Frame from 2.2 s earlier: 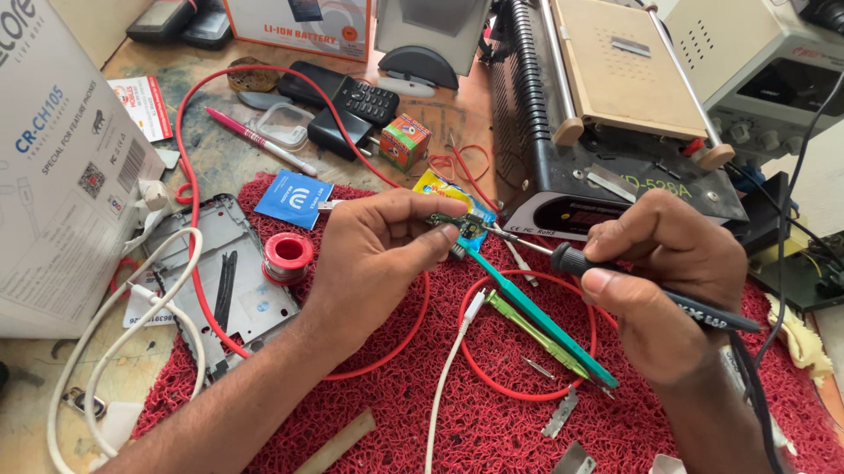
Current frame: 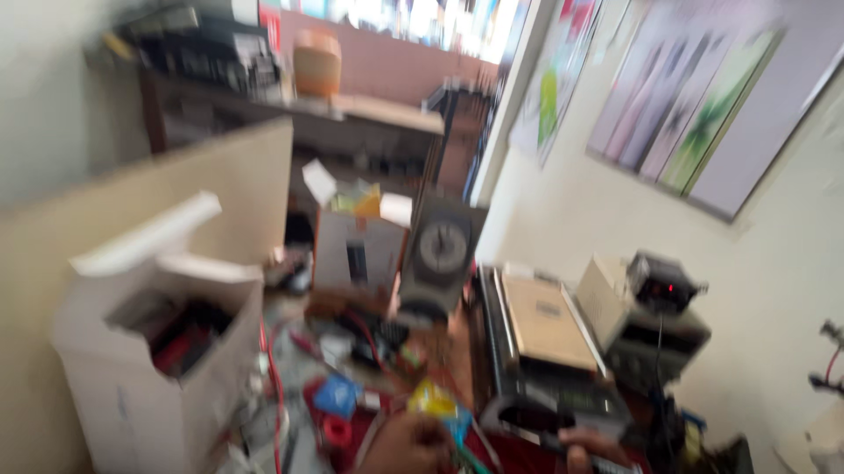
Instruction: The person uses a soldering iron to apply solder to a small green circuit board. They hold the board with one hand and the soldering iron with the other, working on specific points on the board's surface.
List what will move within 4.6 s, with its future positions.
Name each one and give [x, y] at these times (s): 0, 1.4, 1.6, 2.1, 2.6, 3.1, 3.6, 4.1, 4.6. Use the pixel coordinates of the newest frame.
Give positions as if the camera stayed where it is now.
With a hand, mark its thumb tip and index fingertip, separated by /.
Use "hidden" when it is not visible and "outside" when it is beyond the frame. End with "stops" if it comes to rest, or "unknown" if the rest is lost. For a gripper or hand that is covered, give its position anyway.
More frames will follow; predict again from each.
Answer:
black-handled soldering iron: [570, 448] outside outside outside stops
right hand: [559, 431]/[556, 428] outside outside outside outside outside outside outside outside

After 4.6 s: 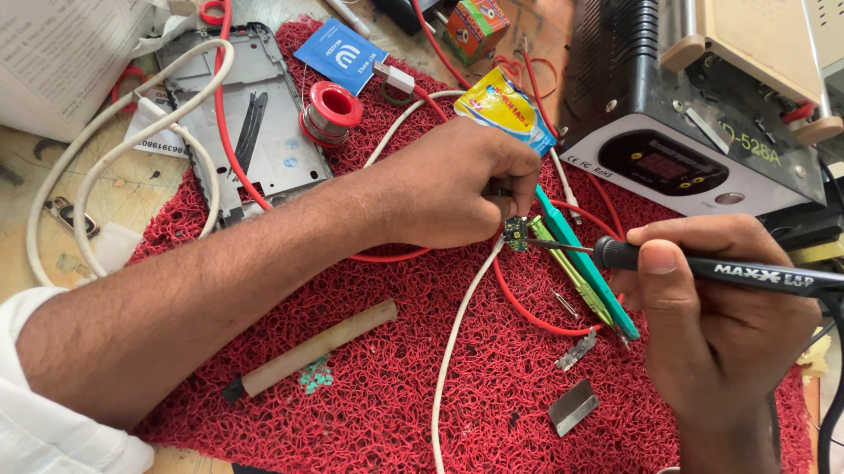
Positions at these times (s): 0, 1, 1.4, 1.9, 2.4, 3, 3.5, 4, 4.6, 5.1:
black-handled soldering iron: [675, 262] [663, 264] [663, 263] [668, 260] [666, 261] [665, 258] [669, 255] [693, 237] [761, 224] [766, 225]
small green circuit board: [516, 233] [512, 234] [512, 233] [513, 233] [512, 233] [511, 232] [512, 234] [527, 229] [557, 225] [556, 224]
left hand: [494, 209]/[515, 213] [494, 210]/[509, 213] [497, 210]/[509, 211] [501, 211]/[512, 209] [499, 209]/[513, 210] [497, 209]/[511, 211] [495, 217]/[512, 219] [527, 208]/[520, 206] [560, 199]/[531, 217] [557, 197]/[527, 215]
right hand: [661, 239]/[653, 240] [641, 241]/[638, 239] [653, 243]/[644, 237] [665, 241]/[650, 234] [656, 245]/[644, 242] [652, 242]/[644, 233] [656, 244]/[645, 231] [714, 230]/[674, 227] [802, 225]/[756, 243] [806, 227]/[761, 244]

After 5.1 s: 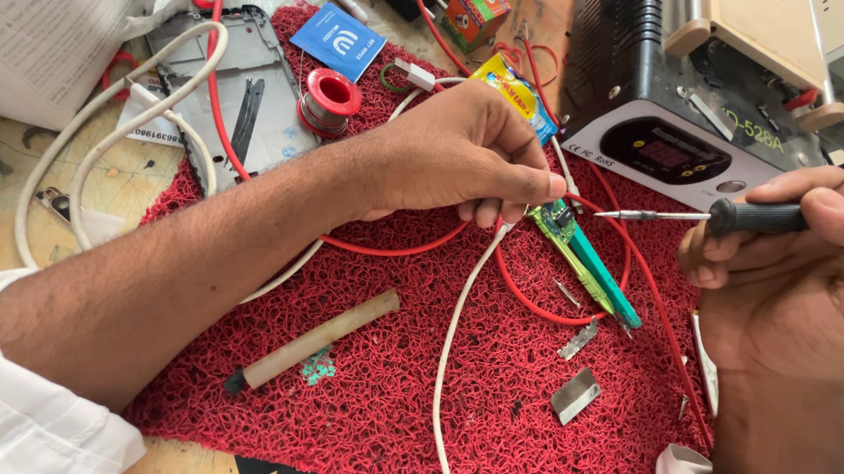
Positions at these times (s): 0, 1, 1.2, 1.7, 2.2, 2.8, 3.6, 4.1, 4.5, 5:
black-handled soldering iron: [770, 217] [718, 252] [718, 253] [741, 247] [747, 248] [741, 257] [728, 258] [717, 261] [705, 258] [702, 257]
small green circuit board: [558, 217] [538, 235] [537, 243] [547, 234] [559, 233] [553, 242] stops
left hand: [559, 189]/[529, 209] [520, 237]/[540, 228] [520, 238]/[533, 230] [527, 231]/[536, 216] [527, 244]/[524, 235] [523, 256]/[517, 245] [529, 281]/[528, 269] [520, 266]/[521, 266] stops
right hand: [811, 219]/[765, 236] [751, 255]/[712, 259] [748, 255]/[712, 258] [788, 252]/[742, 258] [794, 250]/[752, 261] [780, 256]/[739, 260] [756, 259]/[714, 253] [736, 257]/[702, 254] [722, 253]/[695, 254] [716, 250]/[686, 250]

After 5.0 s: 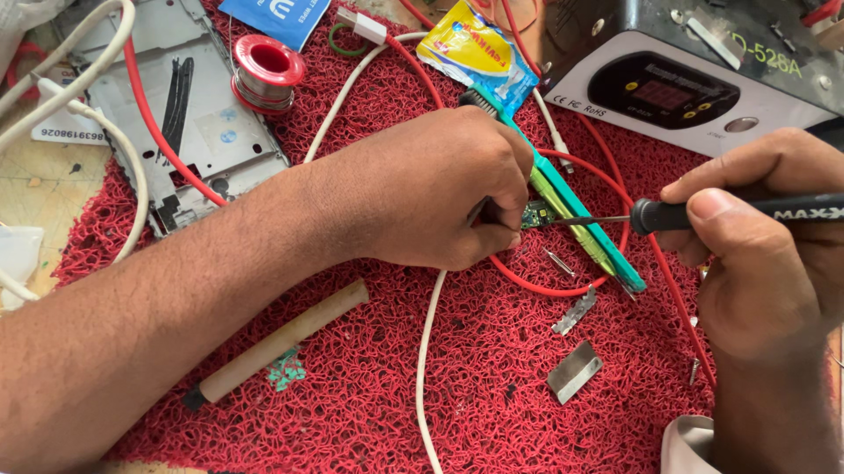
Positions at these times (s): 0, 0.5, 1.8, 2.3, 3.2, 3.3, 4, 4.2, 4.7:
black-handled soldering iron: [704, 213] [699, 215] [696, 233] [694, 235] [699, 226] [698, 226] [713, 226] [708, 228] [696, 231]
left hand: [494, 237]/[495, 234] [495, 234]/[502, 235] [495, 235]/[501, 232] [496, 239]/[501, 231] [508, 241]/[501, 216] [511, 240]/[505, 205] [500, 235]/[497, 216] [502, 233]/[498, 221] [500, 235]/[500, 223]
right hand: [720, 204]/[686, 206] [699, 203]/[675, 203] [684, 236]/[654, 204] [682, 245]/[637, 214] [687, 224]/[650, 197] [689, 224]/[651, 195] [718, 222]/[671, 201] [715, 227]/[667, 202] [695, 226]/[654, 197]

